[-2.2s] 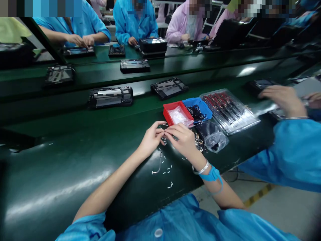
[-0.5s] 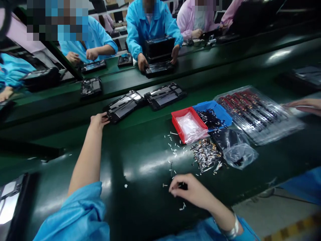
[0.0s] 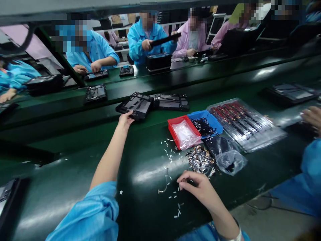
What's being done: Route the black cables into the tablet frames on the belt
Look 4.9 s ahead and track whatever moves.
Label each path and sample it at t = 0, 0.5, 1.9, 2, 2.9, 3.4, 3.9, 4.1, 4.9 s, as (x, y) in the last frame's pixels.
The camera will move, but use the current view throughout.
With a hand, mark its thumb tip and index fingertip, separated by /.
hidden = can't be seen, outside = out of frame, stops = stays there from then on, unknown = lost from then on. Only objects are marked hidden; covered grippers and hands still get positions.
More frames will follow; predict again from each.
black tablet frame with silver panels: (135, 106) (126, 181) (145, 187) (145, 187) (145, 187) (145, 187) (146, 187) (137, 192) (92, 129)
thin black flex cable: (179, 184) (164, 188) (126, 189) (127, 189) (127, 187) (127, 184) (127, 188) (124, 190) hidden
left hand: (129, 108)/(131, 109) (124, 216)/(121, 209) (125, 219)/(129, 202) (125, 219)/(128, 202) (128, 219)/(131, 197) (129, 219)/(134, 196) (121, 217)/(119, 194) (126, 233)/(118, 205) unknown
right hand: (177, 182)/(177, 184) (170, 184)/(176, 184) (129, 180)/(131, 179) (130, 180)/(131, 180) (128, 178)/(130, 177) (130, 176)/(130, 176) (160, 184)/(165, 176) (154, 188)/(158, 180) (167, 187)/(167, 193)

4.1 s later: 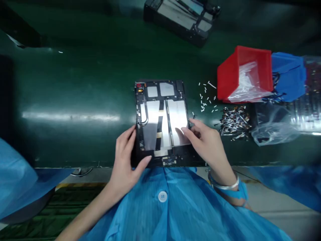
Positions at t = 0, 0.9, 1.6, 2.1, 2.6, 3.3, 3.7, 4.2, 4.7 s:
black tablet frame with silver panels: (161, 123) outside outside hidden hidden hidden hidden hidden hidden
black tablet frame with silver panels: (182, 16) (182, 16) (182, 16) hidden hidden (159, 113) stops
right hand: (181, 126)/(182, 121) (199, 130)/(194, 135) (225, 132)/(223, 135) (222, 141)/(219, 149) (256, 145)/(249, 142) (245, 145)/(240, 143) (239, 146)/(235, 145) (234, 145)/(229, 144) (224, 145)/(216, 141)

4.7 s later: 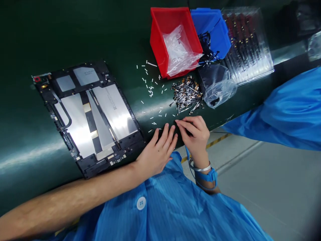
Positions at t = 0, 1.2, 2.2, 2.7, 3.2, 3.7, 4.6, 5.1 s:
thin black flex cable: hidden (160, 115) (145, 103) (156, 86) (102, 126) (87, 115) (93, 117) (94, 116)
left hand: (172, 157)/(176, 134) (157, 118)/(159, 115) (143, 102)/(147, 87) (138, 103)/(137, 77) outside (42, 157)/(48, 139) (59, 153)/(68, 134) (74, 156)/(76, 130)
right hand: (181, 123)/(173, 122) (167, 122)/(169, 129) (152, 96)/(145, 96) (163, 86)/(151, 84) (70, 125)/(68, 127) (39, 118)/(39, 114) (56, 112)/(67, 112) (64, 110)/(69, 111)

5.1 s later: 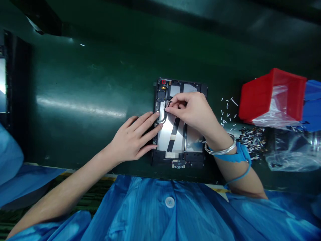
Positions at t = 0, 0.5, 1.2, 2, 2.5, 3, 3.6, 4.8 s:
left hand: (157, 146)/(163, 126) (159, 144)/(162, 126) (159, 145)/(163, 127) (155, 141)/(164, 127) (152, 142)/(163, 128) (152, 141)/(161, 125) (158, 141)/(166, 121) (157, 143)/(164, 122)
right hand: (166, 108)/(169, 111) (167, 109)/(168, 111) (175, 121)/(167, 115) (168, 105)/(169, 107) (168, 107)/(168, 109) (168, 106)/(169, 109) (167, 105)/(167, 108) (200, 120)/(197, 105)

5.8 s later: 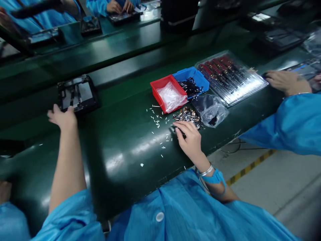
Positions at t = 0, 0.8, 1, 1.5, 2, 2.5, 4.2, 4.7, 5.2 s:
black tablet frame with silver panels: (77, 95) (62, 101) stops
bunch of white backing paper scraps: (157, 121) (163, 137) (166, 137) (162, 147) (168, 164) (164, 178) (155, 200) (159, 192) (157, 157)
left hand: (82, 105)/(63, 97) (167, 132)/(162, 115) (169, 142)/(169, 125) (167, 156)/(162, 135) (176, 191)/(186, 190) (178, 172)/(187, 162) unknown
right hand: (176, 129)/(171, 126) (188, 142)/(179, 138) (186, 143)/(178, 139) (173, 156)/(165, 150) (161, 144)/(158, 145) (151, 166)/(152, 169) (138, 186)/(137, 194) (156, 194)/(152, 201) (160, 212)/(152, 190)

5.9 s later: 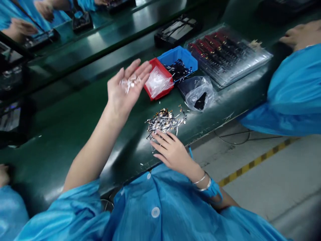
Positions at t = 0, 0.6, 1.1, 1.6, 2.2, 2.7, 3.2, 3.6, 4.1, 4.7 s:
pile of black flex cables with white backing: (164, 124) (165, 121) (160, 108) (158, 105) stops
left hand: (125, 73)/(140, 66) (160, 100)/(168, 86) (158, 121)/(162, 110) (155, 127)/(163, 120) (155, 142)/(165, 135) (161, 145)/(168, 135) (161, 144)/(167, 136) (161, 144)/(167, 135) (162, 141)/(167, 126) (164, 149)/(171, 134)
right hand: (154, 155)/(149, 144) (154, 146)/(150, 136) (175, 132)/(170, 123) (180, 134)/(170, 128) (181, 126)/(177, 124) (179, 124)/(177, 125) (166, 122)/(164, 124) (172, 125)/(164, 125) (176, 127)/(165, 125) (186, 122)/(181, 118)

